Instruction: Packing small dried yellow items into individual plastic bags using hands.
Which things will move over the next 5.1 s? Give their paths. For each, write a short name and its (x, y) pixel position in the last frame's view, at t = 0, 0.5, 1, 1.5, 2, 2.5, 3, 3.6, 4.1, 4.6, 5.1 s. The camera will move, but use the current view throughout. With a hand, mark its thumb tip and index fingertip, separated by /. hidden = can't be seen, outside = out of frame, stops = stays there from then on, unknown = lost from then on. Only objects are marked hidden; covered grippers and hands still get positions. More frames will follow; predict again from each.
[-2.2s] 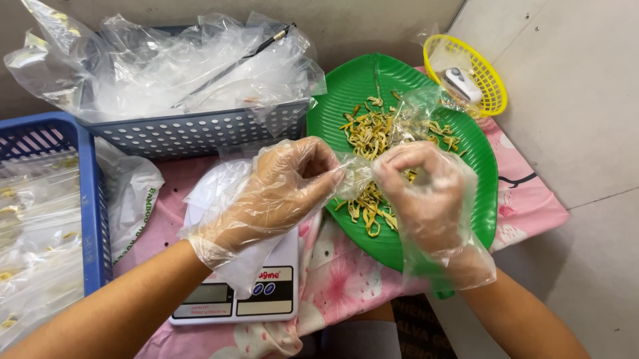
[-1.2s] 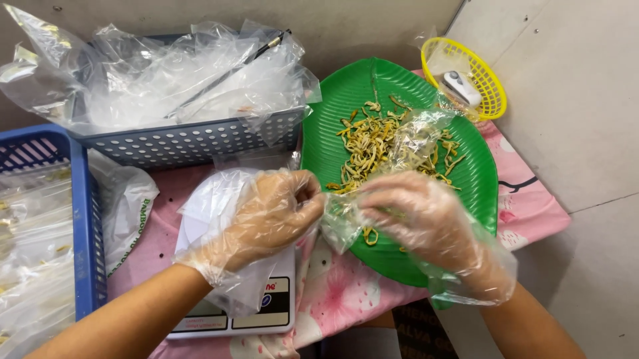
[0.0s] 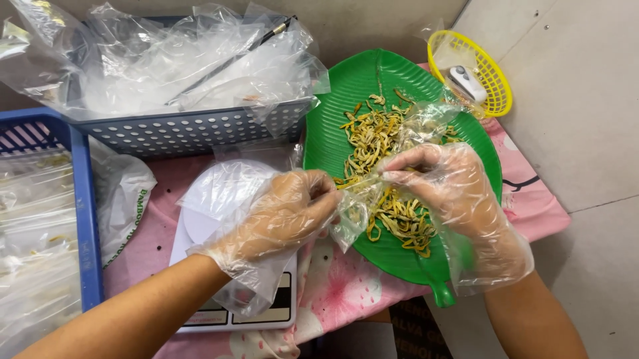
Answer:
long clear plastic bag: (389, 168) (393, 157) (394, 158) (396, 153) (396, 159) (395, 159) (399, 158) (388, 171) (366, 189) (368, 190) (364, 194)
pinch of dried yellow strips: (361, 182) (340, 180) (349, 184) (341, 186) (338, 193) (343, 187) (340, 189) (339, 196) (341, 182) (352, 182) (342, 190)
left hand: (339, 193)/(335, 211) (342, 192)/(343, 205) (339, 185)/(342, 195) (336, 186)/(338, 194) (335, 186)/(336, 192) (334, 182)/(336, 187) (332, 178)/(335, 182) (335, 162)/(326, 183) (326, 160)/(331, 154) (335, 177)/(336, 186) (350, 216)/(353, 172)
right hand: (388, 182)/(384, 172) (349, 185)/(348, 177) (351, 191)/(355, 181) (359, 194)/(349, 183) (353, 198)/(341, 193) (355, 185)/(342, 167) (352, 190)/(343, 183) (343, 208)/(344, 203) (363, 177)/(357, 180) (375, 210)/(365, 174) (360, 156)/(345, 137)

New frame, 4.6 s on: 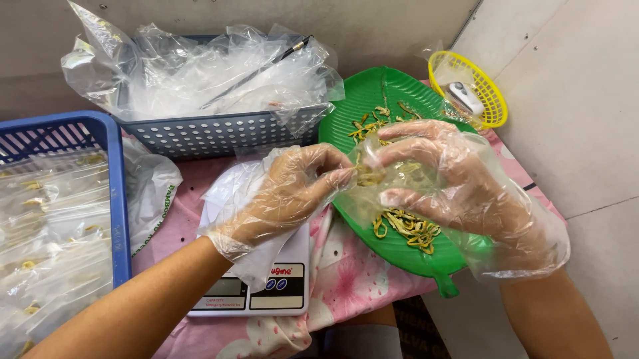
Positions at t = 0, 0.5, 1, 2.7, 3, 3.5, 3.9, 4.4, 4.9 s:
long clear plastic bag: (379, 182) (376, 184) (375, 180) (413, 191) (416, 182) (408, 150) (406, 141) (386, 139) (419, 115)
pinch of dried yellow strips: (365, 175) (357, 180) (344, 166) (403, 148) (407, 142) (405, 115) (396, 136) (373, 161) (381, 157)
left hand: (349, 171)/(350, 180) (364, 204)/(365, 168) (366, 181)/(370, 148) (382, 90)/(424, 96) (394, 107)/(403, 80) (397, 178)/(403, 176) (382, 189)/(375, 196) (336, 185)/(336, 193) (345, 228)/(336, 194)
right hand: (386, 196)/(377, 165) (375, 147)/(361, 132) (374, 138)/(371, 143) (425, 133)/(395, 138) (426, 114)/(414, 121) (428, 78)/(418, 71) (432, 73)/(426, 65) (402, 99)/(384, 95) (466, 59)/(458, 55)

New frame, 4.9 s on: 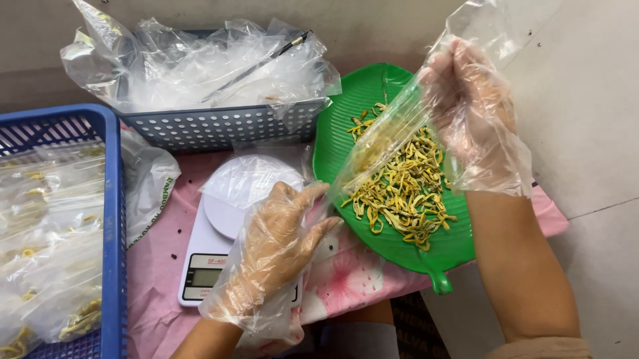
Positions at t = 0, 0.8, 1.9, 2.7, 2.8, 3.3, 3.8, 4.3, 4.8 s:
long clear plastic bag: (409, 110) (367, 107) (362, 154) (378, 150) (366, 155) (379, 156) (376, 144) (381, 167) (367, 153)
pinch of dried yellow strips: (371, 152) (346, 158) (360, 195) (367, 189) (365, 202) (370, 205) (373, 206) (363, 228) (405, 221)
left hand: (334, 222)/(325, 188) (351, 161)/(342, 162) (340, 182)/(342, 201) (364, 205)/(361, 186) (366, 184)/(369, 170) (374, 187)/(364, 184) (366, 170)/(371, 177) (390, 170)/(393, 174) (319, 91)/(321, 102)
right hand: (455, 52)/(448, 48) (390, 107)/(369, 111) (378, 122)/(347, 126) (388, 117)/(395, 121) (371, 128)/(379, 140) (399, 124)/(396, 136) (363, 155)/(358, 156) (353, 203)/(346, 207) (388, 199)/(390, 197)

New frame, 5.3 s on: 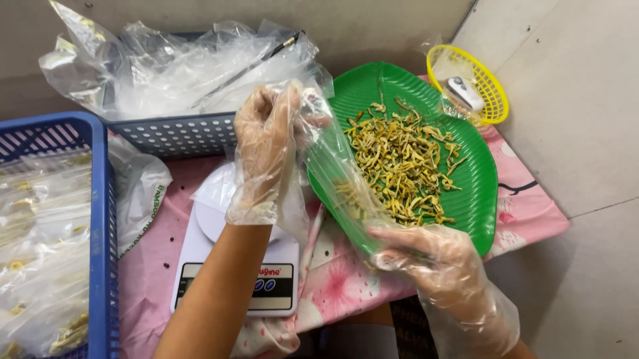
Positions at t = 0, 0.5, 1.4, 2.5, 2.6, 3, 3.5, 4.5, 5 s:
long clear plastic bag: (344, 179) (335, 188) (365, 160) (358, 143) (359, 142) (355, 135) (348, 135) (367, 130) (373, 139)
pinch of dried yellow strips: (384, 254) (362, 283) (352, 250) (340, 227) (340, 227) (345, 219) (349, 224) (366, 208) (362, 218)
left hand: (292, 88)/(280, 116) (310, 99)/(291, 113) (363, 165)/(357, 186) (348, 149)/(338, 163) (347, 149)/(337, 163) (343, 150)/(332, 169) (334, 145)/(329, 162) (361, 168)/(352, 176) (369, 174)/(361, 160)
right hand: (381, 257)/(376, 228) (374, 257)/(365, 228) (399, 92)/(380, 106) (357, 146)/(361, 145) (365, 142)/(364, 140) (350, 180)/(352, 172) (355, 207)/(365, 203) (374, 190)/(387, 192) (365, 196)/(365, 182)

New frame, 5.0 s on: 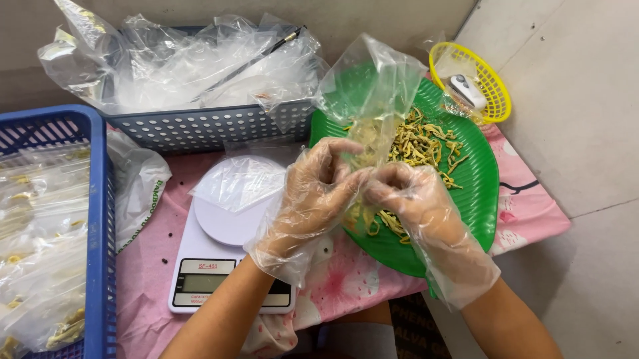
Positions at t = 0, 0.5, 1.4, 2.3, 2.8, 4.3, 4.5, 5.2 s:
long clear plastic bag: (371, 135) (366, 133) (372, 141) (375, 156) (371, 164) (380, 171) (383, 170) (345, 144)
pinch of dried yellow strips: (359, 214) (363, 213) (366, 211) (365, 214) (365, 214) (379, 207) (385, 201) (361, 205)
left hand: (367, 170)/(359, 155) (366, 164)/(354, 179) (371, 173)/(359, 189) (374, 154)/(363, 161) (370, 148)/(356, 157) (383, 163)/(372, 170) (376, 172)/(365, 175) (345, 93)/(330, 107)
right hand: (362, 193)/(363, 179) (369, 186)/(387, 186) (395, 144)/(403, 138) (400, 145)/(394, 146) (386, 141)/(382, 152) (395, 153)/(379, 155) (398, 138)/(394, 145) (365, 186)/(373, 190)

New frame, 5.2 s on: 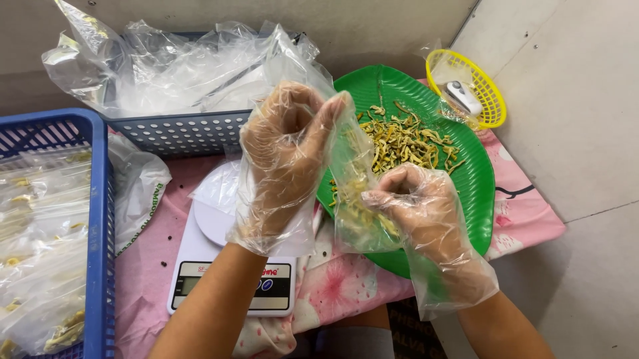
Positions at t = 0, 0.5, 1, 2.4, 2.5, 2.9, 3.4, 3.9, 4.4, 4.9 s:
long clear plastic bag: (344, 150) (358, 134) (353, 141) (340, 175) (341, 177) (348, 186) (345, 187) stops
pinch of dried yellow strips: (359, 209) (356, 205) (358, 206) (345, 210) (346, 206) (355, 205) (346, 201) (345, 201) (349, 195) (348, 194)
left hand: (344, 100)/(329, 113) (348, 135)/(357, 143) (358, 150)/(350, 157) (357, 150)/(346, 154) (355, 150)/(339, 159) (364, 168)/(346, 174) (347, 140)/(351, 142) (341, 142)/(342, 144) (332, 137)/(334, 143) (343, 132)/(331, 115)
right hand: (363, 190)/(371, 195) (369, 182)/(363, 183) (374, 169)/(369, 174) (349, 185)/(355, 184) (352, 179)/(355, 182) (348, 154)/(354, 151) (343, 153)/(352, 148) (350, 158)/(358, 156) (355, 142)/(354, 138) (350, 124)/(348, 128)

